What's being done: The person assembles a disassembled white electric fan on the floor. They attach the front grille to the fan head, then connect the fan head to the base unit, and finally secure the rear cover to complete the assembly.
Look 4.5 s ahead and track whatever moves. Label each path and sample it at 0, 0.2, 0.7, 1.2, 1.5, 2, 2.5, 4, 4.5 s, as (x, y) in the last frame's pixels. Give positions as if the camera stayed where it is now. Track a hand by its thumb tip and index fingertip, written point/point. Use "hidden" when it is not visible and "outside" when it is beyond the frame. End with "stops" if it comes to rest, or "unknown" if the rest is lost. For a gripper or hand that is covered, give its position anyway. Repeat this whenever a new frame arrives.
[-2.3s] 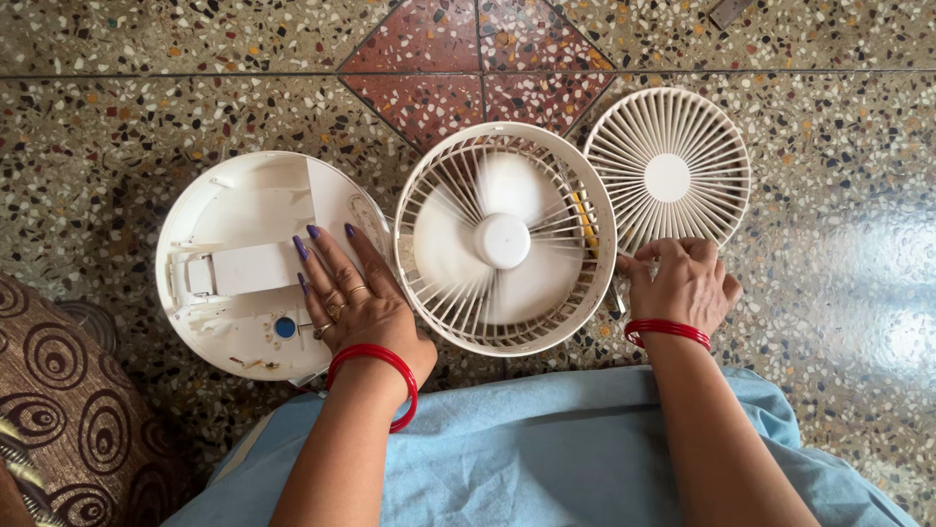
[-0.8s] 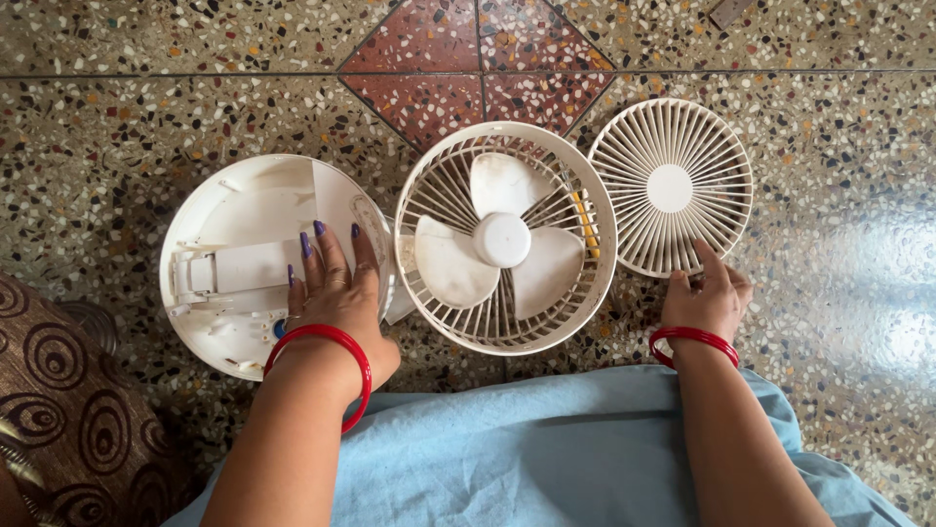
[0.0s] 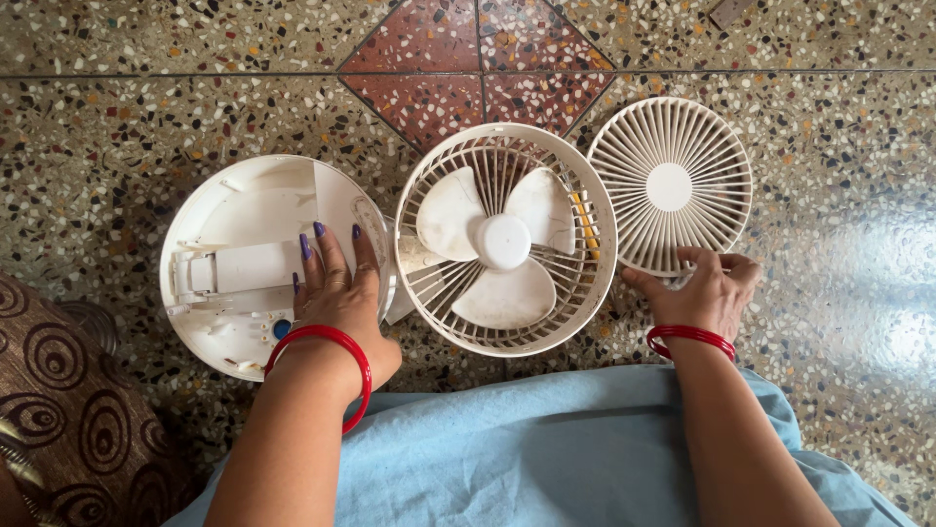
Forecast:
round white fan grille: (668, 187) (670, 186) (718, 168) (628, 70) (612, 65) (634, 122) (702, 202) (525, 227) (519, 236)
left hand: (375, 343)/(356, 228) (378, 343)/(357, 228) (386, 344)/(358, 227) (398, 341)/(356, 231) (397, 340)/(358, 228) (397, 341)/(357, 224) (396, 342)/(356, 225) (418, 256)/(405, 221) (401, 259)/(402, 229)
right hand: (626, 275)/(683, 258) (627, 278)/(681, 261) (681, 241)/(718, 248) (614, 243)/(626, 233) (639, 209)/(649, 165) (643, 204)/(644, 220) (642, 277)/(770, 192) (624, 232)/(622, 217) (615, 244)/(627, 224)

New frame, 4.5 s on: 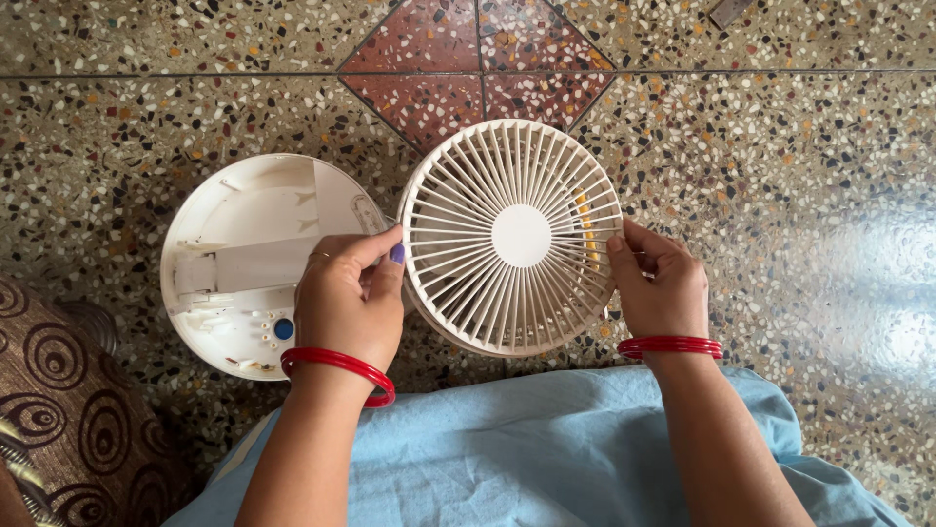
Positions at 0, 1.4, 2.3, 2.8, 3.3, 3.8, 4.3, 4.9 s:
left hand: (400, 257)/(400, 227) (424, 285)/(406, 204) (402, 252)/(416, 180) (415, 265)/(403, 203) (411, 254)/(407, 210) (405, 265)/(415, 187) (412, 241)/(409, 182) (446, 187)/(447, 129)
right hand: (614, 243)/(626, 223) (616, 224)/(616, 203) (617, 225)/(623, 200) (621, 228)/(624, 200) (608, 227)/(616, 201) (613, 230)/(616, 200) (568, 270)/(621, 203) (531, 368)/(619, 200)

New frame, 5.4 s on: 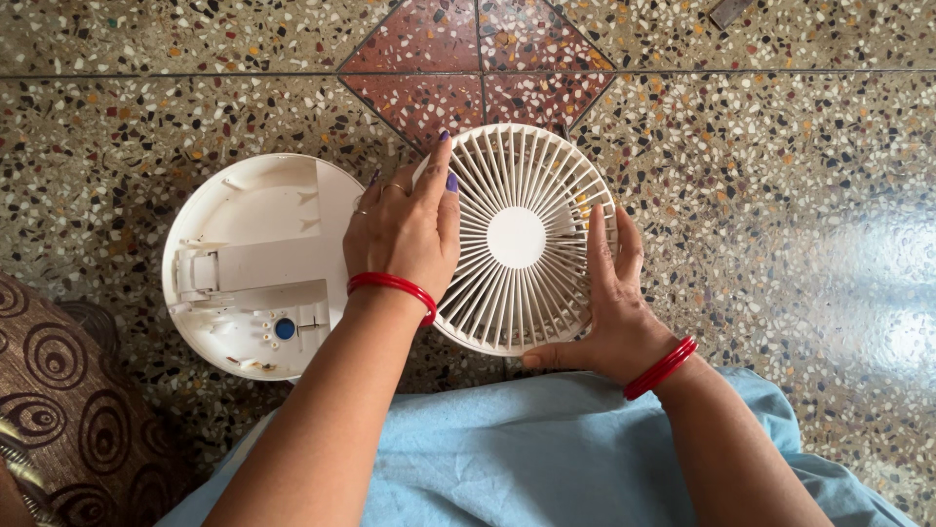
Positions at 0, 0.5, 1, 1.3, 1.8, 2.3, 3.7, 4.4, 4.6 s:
round white fan grille: (515, 237) (516, 244) (514, 246) (514, 247) (513, 244) (497, 225) (586, 166) (684, 147) (703, 140)
white folding fan body with round base: (278, 265) (278, 265) (277, 265) (277, 265) (274, 264) (266, 265) (277, 201) (196, 198) (223, 194)
left hand: (449, 193)/(445, 138) (440, 201)/(404, 135) (420, 168)/(380, 128) (420, 177)/(359, 126) (360, 340)/(330, 225) (347, 331)/(322, 227) (311, 281)/(166, 184) (98, 254)/(106, 252) (133, 234)/(146, 223)
right hand: (531, 372)/(607, 207) (531, 360)/(626, 211) (554, 319)/(612, 230) (552, 318)/(633, 235) (578, 292)/(583, 267) (577, 292)/(556, 271) (666, 246)/(604, 211) (746, 225)/(672, 177) (774, 220)/(696, 170)

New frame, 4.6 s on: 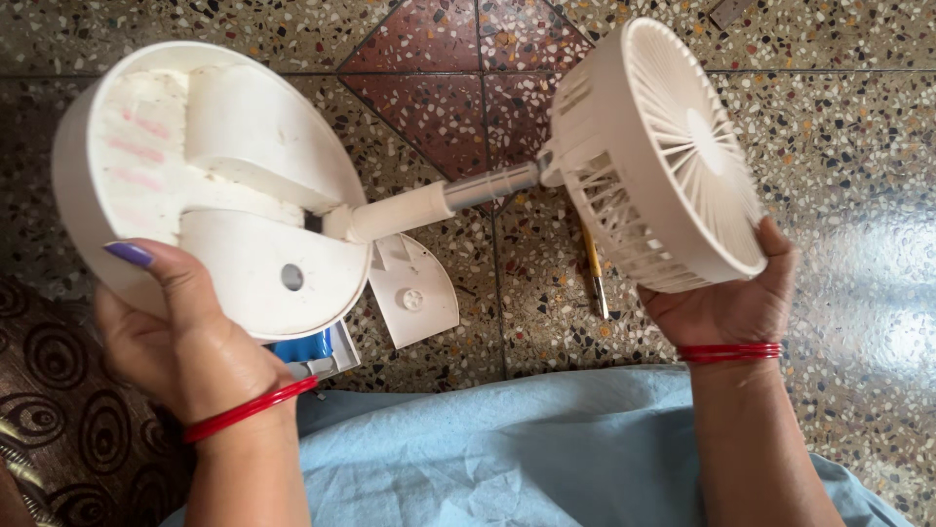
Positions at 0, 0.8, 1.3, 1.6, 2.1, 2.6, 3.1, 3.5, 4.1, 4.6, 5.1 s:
round white fan grille: (701, 143) (705, 146) (656, 165) (653, 163) (648, 167) (644, 170) (644, 170) (644, 170) (644, 170) (646, 179) (624, 79)
white folding fan body with round base: (227, 198) (396, 176) (429, 207) (425, 206) (419, 204) (414, 204) (414, 204) (414, 204) (414, 204) (415, 194) (462, 245)
blue battery pack: (301, 347) (301, 347) (301, 347) (301, 347) (301, 347) (304, 325) (305, 316) (190, 227) (253, 226) stops
white U-shaped cover plate: (389, 290) (389, 290) (389, 290) (389, 290) (389, 290) (389, 290) (389, 290) (389, 290) (359, 317) (361, 314) (345, 317)
left hand: (139, 238)/(151, 227) (478, 266)/(354, 188) (494, 276)/(511, 213) (479, 280)/(512, 220) (504, 289)/(452, 217) (314, 327)/(250, 269) (312, 351)/(262, 284) (283, 289)/(261, 228) (346, 301)/(257, 267) (354, 296)/(286, 267) (321, 315)/(288, 269)
right hand: (772, 222)/(695, 172) (735, 217)/(704, 195) (683, 230)/(717, 203) (678, 230)/(715, 204) (673, 238)/(711, 220) (568, 274)/(615, 226) (541, 276)/(557, 236) (536, 277)/(548, 239) (493, 295)/(493, 263) (431, 308)/(406, 288) (535, 314)/(518, 305)

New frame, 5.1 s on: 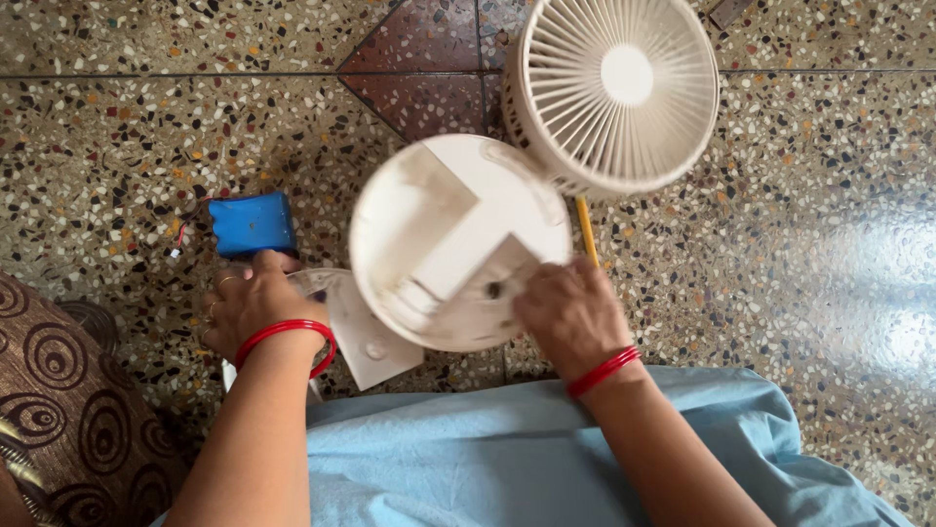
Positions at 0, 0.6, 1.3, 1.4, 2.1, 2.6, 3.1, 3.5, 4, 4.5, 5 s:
round white fan grille: (624, 76) (614, 28) stops
white folding fan body with round base: (462, 243) (519, 246) stops
white U-shaped cover plate: (344, 315) (345, 315) (370, 357) (370, 357) (354, 291) (353, 291) (368, 310) (365, 343) (512, 302) (504, 293) (235, 221)
left hand: (320, 313)/(287, 267) (316, 283)/(288, 252) (344, 346)/(327, 301) (330, 359)/(325, 300) (342, 318)/(297, 247) (332, 302)/(283, 259) (316, 294)/(315, 234) (307, 337)/(311, 314) (449, 306)/(496, 299) (460, 272)/(383, 192) (186, 216)/(173, 187)
right hand: (535, 312)/(518, 303) (547, 280)/(553, 251) (542, 288)/(548, 256) (541, 289)/(548, 257) (542, 290)/(549, 260) (546, 290)/(547, 259) (544, 290)/(548, 262) (555, 273)/(557, 250) (702, 221)/(611, 223) (627, 254)/(626, 231) (414, 300)/(403, 265)

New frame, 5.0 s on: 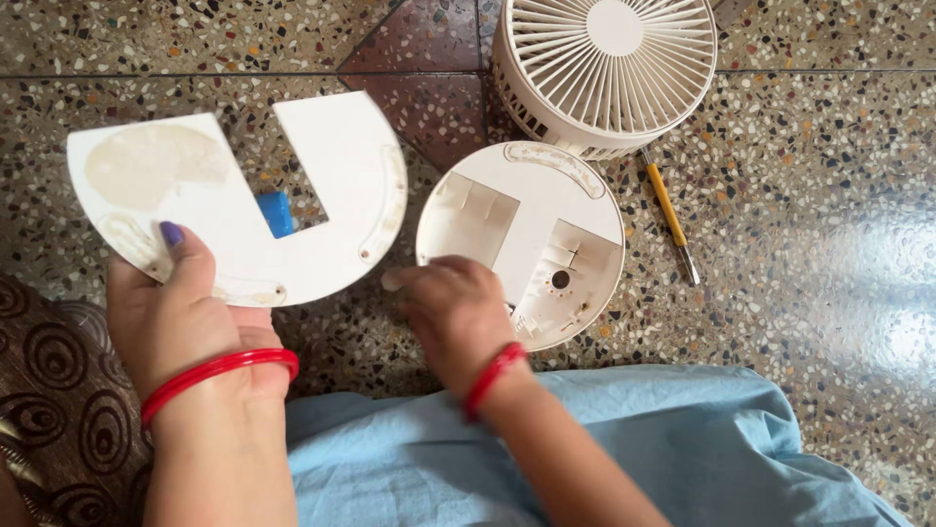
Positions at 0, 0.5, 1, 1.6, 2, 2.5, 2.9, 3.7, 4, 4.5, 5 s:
white U-shaped cover plate: (234, 227) (225, 223) (268, 208) (285, 207) (285, 205) (286, 205) (286, 206) (290, 188) (485, 266) (502, 282) (511, 278)
small white plastic button: (392, 278) (491, 274) (587, 271) (558, 278) (557, 278) (558, 280) (555, 281) hidden hidden hidden hidden
left hand: (186, 223)/(173, 195) (172, 226)/(154, 198) (224, 202)/(213, 182) (239, 196)/(232, 180) (240, 194)/(232, 176) (241, 193)/(234, 174) (243, 192)/(234, 173) (238, 188)/(231, 168) (414, 240)/(410, 217) (443, 267)/(404, 218) (445, 252)/(407, 210)
right hand: (414, 304)/(403, 268) (391, 294)/(377, 270) (592, 276)/(600, 266) (568, 283)/(565, 273) (562, 295)/(563, 284) (567, 289)/(563, 284) (563, 291)/(554, 274) (585, 285)/(558, 276) (635, 258)/(618, 246) (598, 281)/(617, 269) (612, 280)/(624, 280)

